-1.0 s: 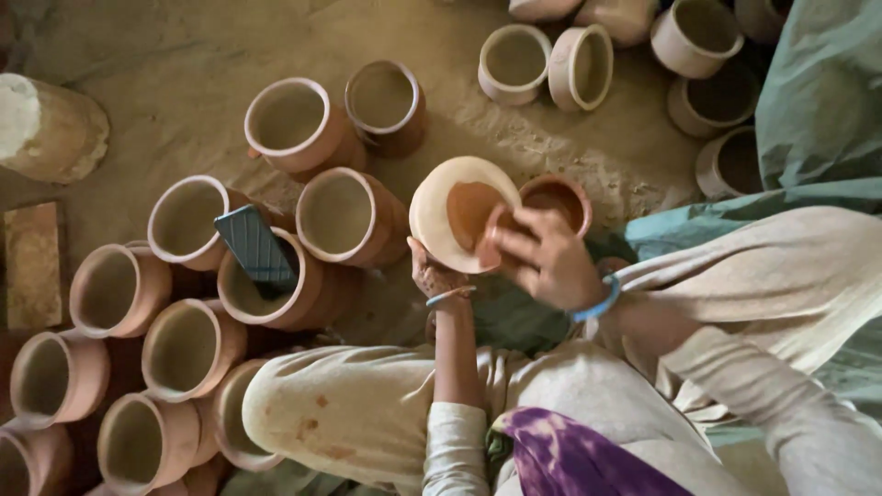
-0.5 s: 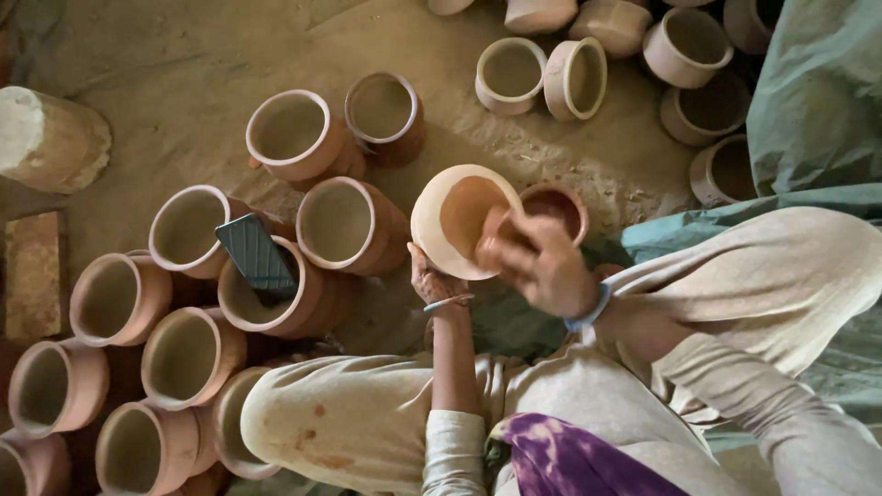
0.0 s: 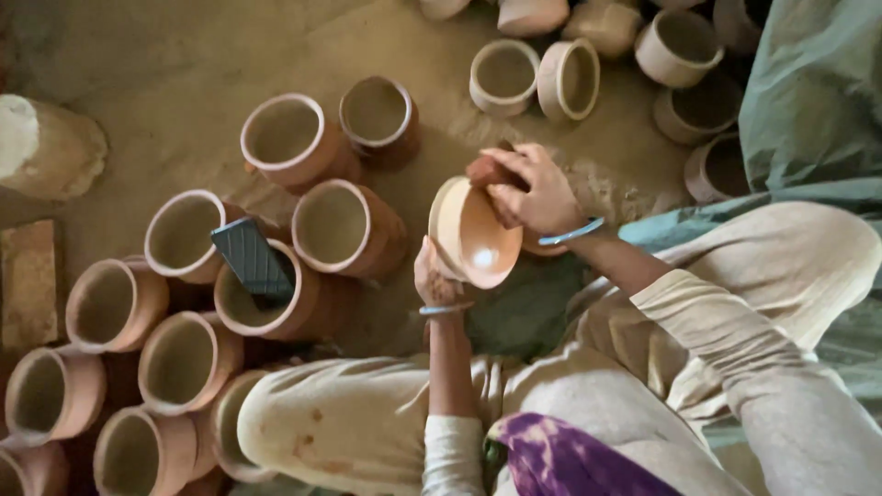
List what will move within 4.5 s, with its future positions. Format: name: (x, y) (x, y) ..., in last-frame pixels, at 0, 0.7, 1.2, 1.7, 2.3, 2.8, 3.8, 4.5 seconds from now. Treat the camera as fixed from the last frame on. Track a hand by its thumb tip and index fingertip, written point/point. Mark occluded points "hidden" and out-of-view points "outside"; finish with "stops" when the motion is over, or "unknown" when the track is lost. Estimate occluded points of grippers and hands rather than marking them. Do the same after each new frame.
small clay bowl: (474, 231) (482, 236) (438, 211) (473, 232) (475, 231) (485, 241) (485, 255) (484, 242)
reddish-brown slip-soaked rag: (493, 174) (461, 175) (503, 234) (490, 149) (535, 169) (499, 206) (497, 239) (498, 215)
left hand: (422, 239)/(443, 219) (420, 234)/(440, 218) (396, 247)/(416, 224) (405, 240)/(429, 218) (414, 237)/(444, 215) (411, 226)/(477, 208) (411, 236)/(484, 219) (425, 236)/(487, 224)
right hand: (501, 194)/(492, 159) (488, 216)/(455, 203) (511, 258)/(494, 236) (510, 182)/(481, 152) (549, 200)/(529, 159) (503, 243)/(491, 211) (522, 252)/(502, 238) (510, 230)/(489, 217)

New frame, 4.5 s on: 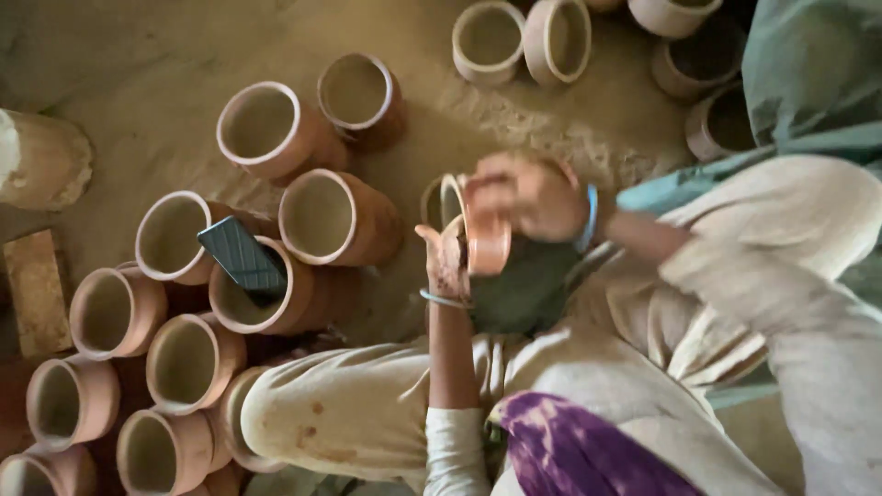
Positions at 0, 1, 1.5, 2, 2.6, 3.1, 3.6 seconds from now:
reddish-brown slip-soaked rag: (485, 201) (488, 197) (498, 194) (489, 195) (482, 162) (477, 175) (488, 169)
left hand: (415, 225)/(479, 208) (420, 222)/(481, 206) (417, 216)/(478, 201) (429, 221)/(481, 207) (437, 220)/(487, 221) (423, 224)/(477, 217) (423, 220)/(481, 210)
right hand: (499, 216)/(476, 204) (504, 224)/(481, 213) (512, 220)/(488, 204) (502, 212)/(478, 202) (496, 187)/(472, 175) (490, 204)/(470, 190) (501, 202)/(477, 190)

